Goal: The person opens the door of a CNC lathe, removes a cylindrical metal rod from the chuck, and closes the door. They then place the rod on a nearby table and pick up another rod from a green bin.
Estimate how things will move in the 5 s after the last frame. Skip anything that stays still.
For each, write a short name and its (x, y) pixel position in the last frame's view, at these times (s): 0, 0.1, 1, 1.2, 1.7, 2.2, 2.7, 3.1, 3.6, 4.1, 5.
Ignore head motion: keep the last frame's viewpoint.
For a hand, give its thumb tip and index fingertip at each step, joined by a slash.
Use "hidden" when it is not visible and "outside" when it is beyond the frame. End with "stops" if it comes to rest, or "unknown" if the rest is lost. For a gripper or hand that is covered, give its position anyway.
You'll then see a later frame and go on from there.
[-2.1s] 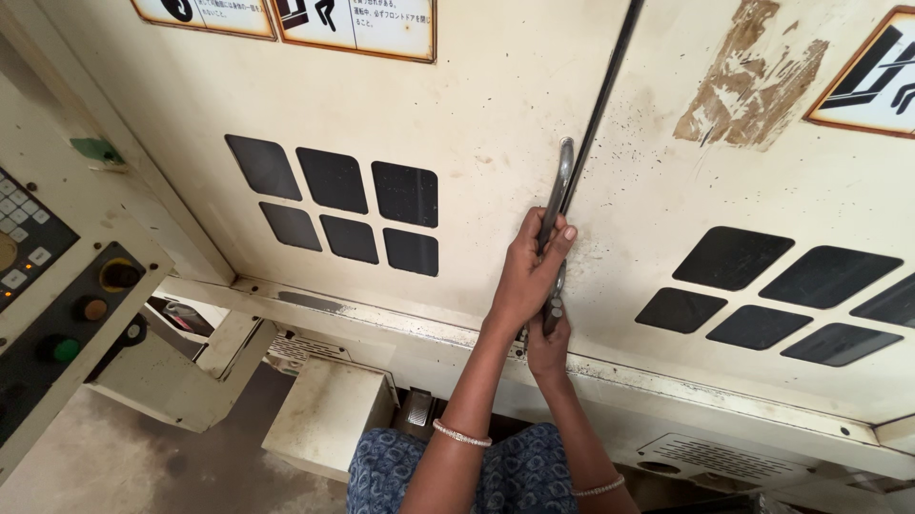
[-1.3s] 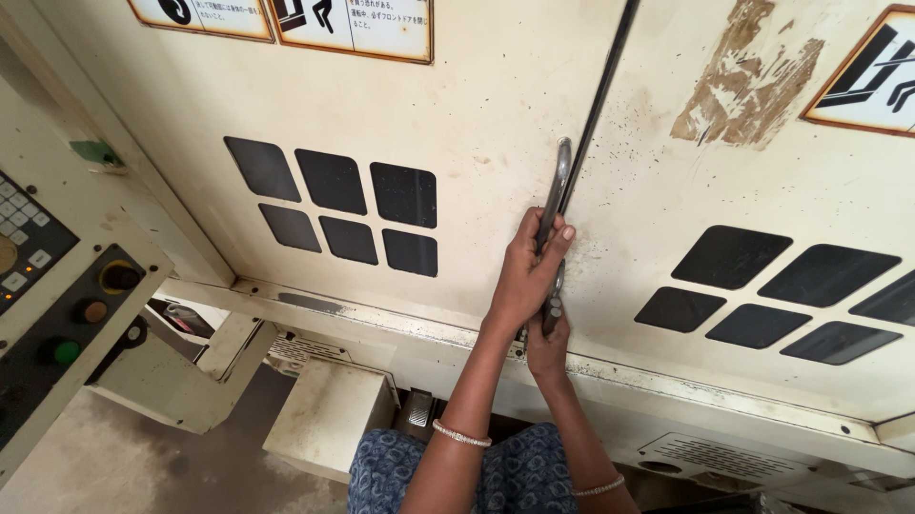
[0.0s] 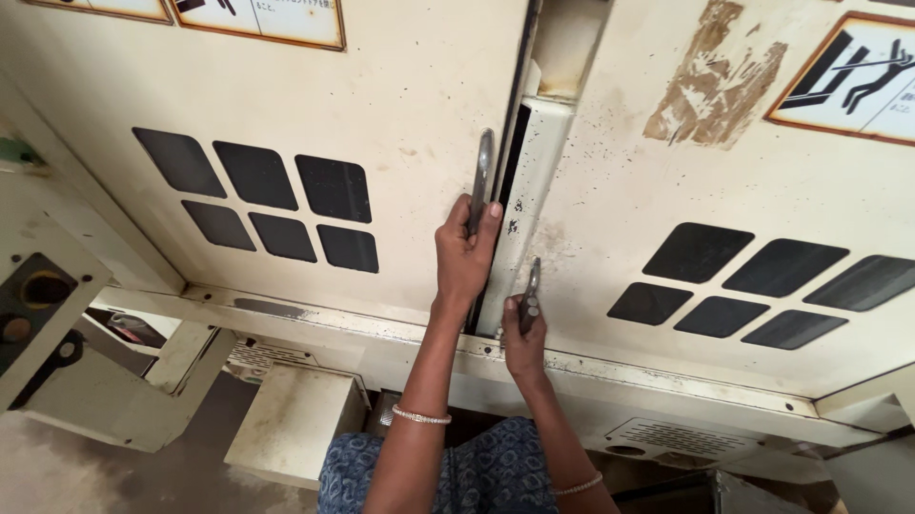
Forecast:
cream sliding door with warning labels: (279, 164) (271, 164) (278, 161) (277, 160) (270, 155) (269, 155) (266, 158) (268, 156) (266, 157) (266, 155) (237, 144)
cream sliding door with tape residue: (722, 200) (721, 199) (720, 203) (720, 203) (721, 201) (720, 200) (718, 201) (717, 201) (714, 201) (715, 201) (738, 213)
bunch of steel rods: (528, 311) (527, 311) (528, 312) (529, 311) (527, 311) (527, 311) (526, 311) (526, 311) (526, 311) (527, 311) (570, 318)
left hand: (496, 205)/(489, 228) (487, 202)/(482, 225) (482, 200)/(479, 223) (482, 201)/(479, 223) (481, 201)/(476, 223) (479, 200)/(475, 222) (477, 202)/(475, 223) (478, 202)/(474, 224) (477, 202)/(471, 225) (477, 201)/(472, 226) (420, 181)/(425, 199)
right hand: (510, 300)/(507, 310) (510, 300)/(507, 313) (511, 298)/(507, 311) (511, 298)/(508, 309) (510, 298)/(506, 309) (509, 298)/(506, 308) (508, 299)/(505, 307) (507, 298)/(505, 307) (507, 299)/(505, 306) (507, 299)/(504, 305) (559, 305)/(550, 316)

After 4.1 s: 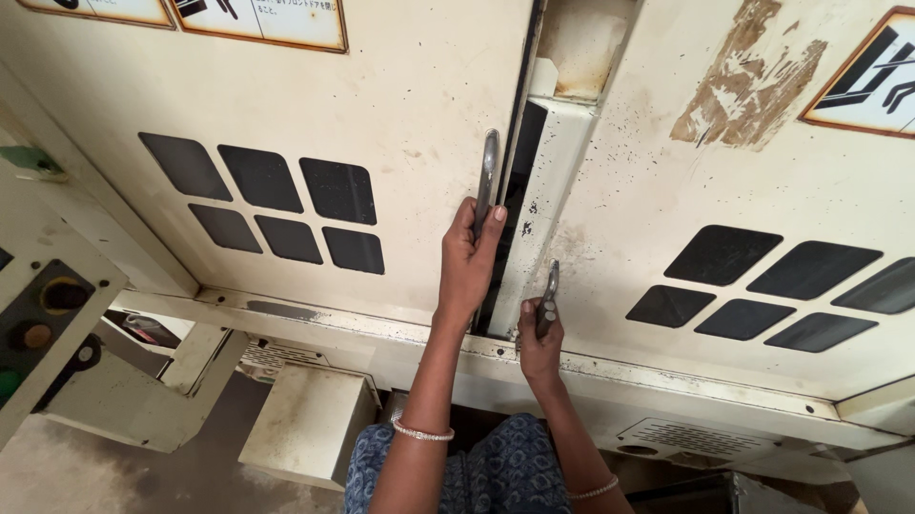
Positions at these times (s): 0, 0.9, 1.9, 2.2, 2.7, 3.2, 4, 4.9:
cream sliding door with warning labels: (287, 164) (258, 153) (159, 132) (133, 115) (107, 95) (101, 86) (110, 83) (124, 85)
cream sliding door with tape residue: (743, 204) (768, 217) hidden hidden hidden hidden hidden hidden
bunch of steel rods: (546, 316) (591, 323) (434, 233) (380, 190) (339, 157) (364, 139) (358, 149) (350, 149)
single steel rod: hidden hidden hidden (341, 131) (341, 131) (384, 129) (363, 132) (336, 125)
left hand: (501, 208)/(495, 233) (442, 188)/(446, 205) (230, 137)/(207, 136) (175, 123)/(200, 150) (137, 114)/(159, 141) (130, 116)/(153, 140) (137, 114)/(162, 138) (143, 117)/(164, 139)
right hand: (526, 304)/(523, 310) (580, 310)/(570, 320) (430, 197)/(417, 207) (380, 150)/(370, 167) (338, 114)/(333, 127) (404, 105)/(386, 109) (389, 109)/(369, 125) (348, 119)/(354, 120)

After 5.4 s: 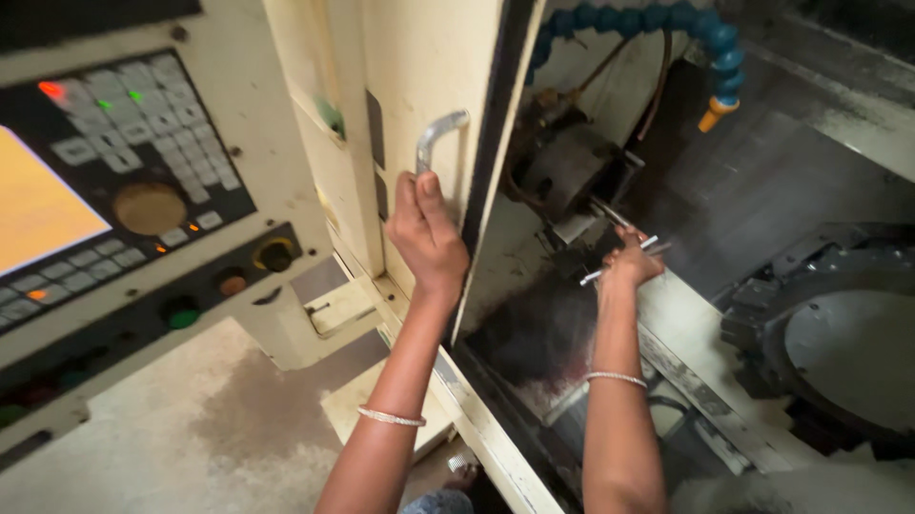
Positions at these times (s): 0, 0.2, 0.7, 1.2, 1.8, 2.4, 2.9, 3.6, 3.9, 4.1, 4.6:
cream sliding door with warning labels: (429, 143) (425, 143) (429, 142) (428, 144) (428, 144) (429, 142) (424, 132) (426, 160) (456, 218) (484, 259) (602, 339)
bunch of steel rods: (622, 261) (628, 261) (630, 262) (630, 259) (630, 259) (628, 261) (583, 314) outside outside outside outside
left hand: (424, 174)/(430, 197) (426, 176)/(432, 199) (430, 178)/(437, 201) (432, 178)/(437, 201) (429, 178)/(435, 204) (429, 180)/(432, 208) (414, 176)/(421, 197) (431, 240)/(446, 275) (552, 387)/(537, 410) outside outside
right hand: (631, 225)/(636, 231) (631, 227)/(638, 233) (633, 225)/(644, 230) (634, 225)/(644, 230) (632, 225)/(641, 232) (633, 223)/(644, 231) (600, 275)/(607, 273) outside outside outside outside

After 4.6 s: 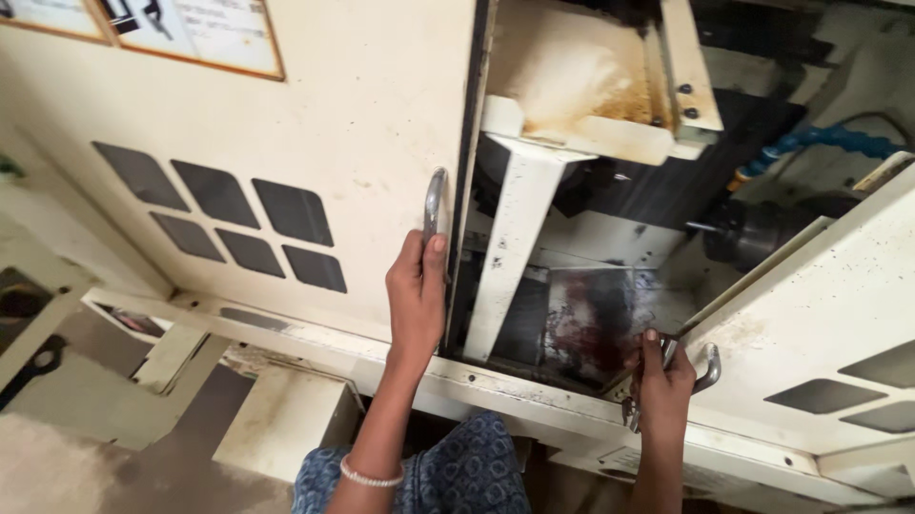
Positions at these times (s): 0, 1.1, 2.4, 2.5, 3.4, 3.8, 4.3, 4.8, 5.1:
cream sliding door with warning labels: (272, 178) (395, 201) stops
bunch of steel rods: (652, 378) (730, 240) (835, 361) (836, 364) (837, 364) (835, 371) (839, 372) (832, 378) (836, 370)
single steel rod: hidden (564, 351) (684, 210) (693, 207) (718, 218) (717, 217) (715, 216) (719, 216) (710, 221)
single steel rod: (702, 227) (725, 203) hidden hidden hidden hidden hidden hidden hidden
left hand: (437, 237)/(441, 255) (574, 303)/(584, 306) (699, 179)/(695, 175) (705, 172)/(701, 168) (715, 186)/(737, 186) (715, 187)/(722, 190) (708, 184)/(716, 189) (713, 181)/(724, 184) (699, 230)/(699, 237)
right hand: (651, 333)/(639, 342) (701, 199)/(711, 200) (832, 338)/(824, 349) (831, 341)/(824, 352) (832, 341)/(823, 355) (826, 346)/(821, 355) (832, 352)/(819, 365) (828, 349)/(815, 363) (834, 345)/(816, 357)

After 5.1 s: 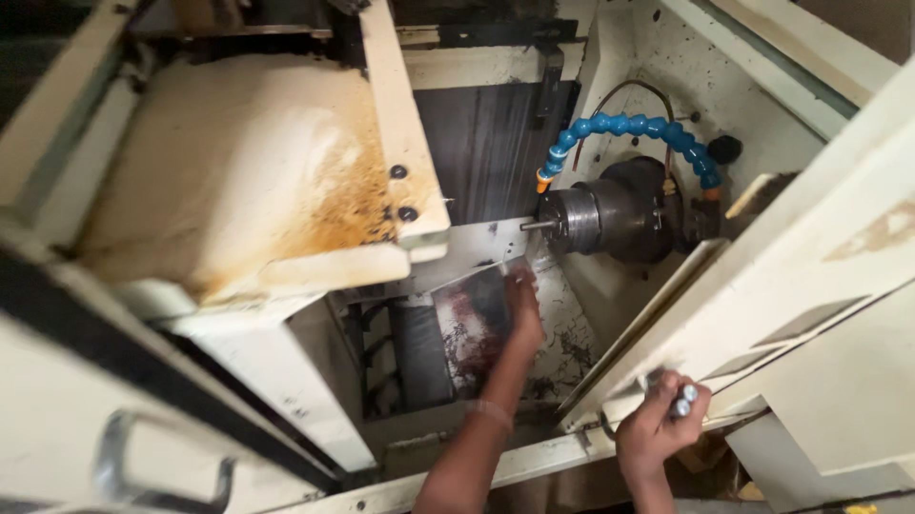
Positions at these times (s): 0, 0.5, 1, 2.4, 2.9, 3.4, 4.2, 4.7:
cream sliding door with warning labels: (93, 428) (93, 428) outside outside outside stops
cream sliding door with tape residue: (786, 278) (763, 339) (687, 394) outside outside stops
bunch of steel rods: (683, 401) (671, 441) (547, 500) outside outside outside outside outside
left hand: (522, 260)/(526, 262) outside outside outside outside outside outside outside
right hand: (673, 375)/(663, 389) (662, 419)/(655, 426) (532, 473)/(539, 501) outside outside outside outside outside

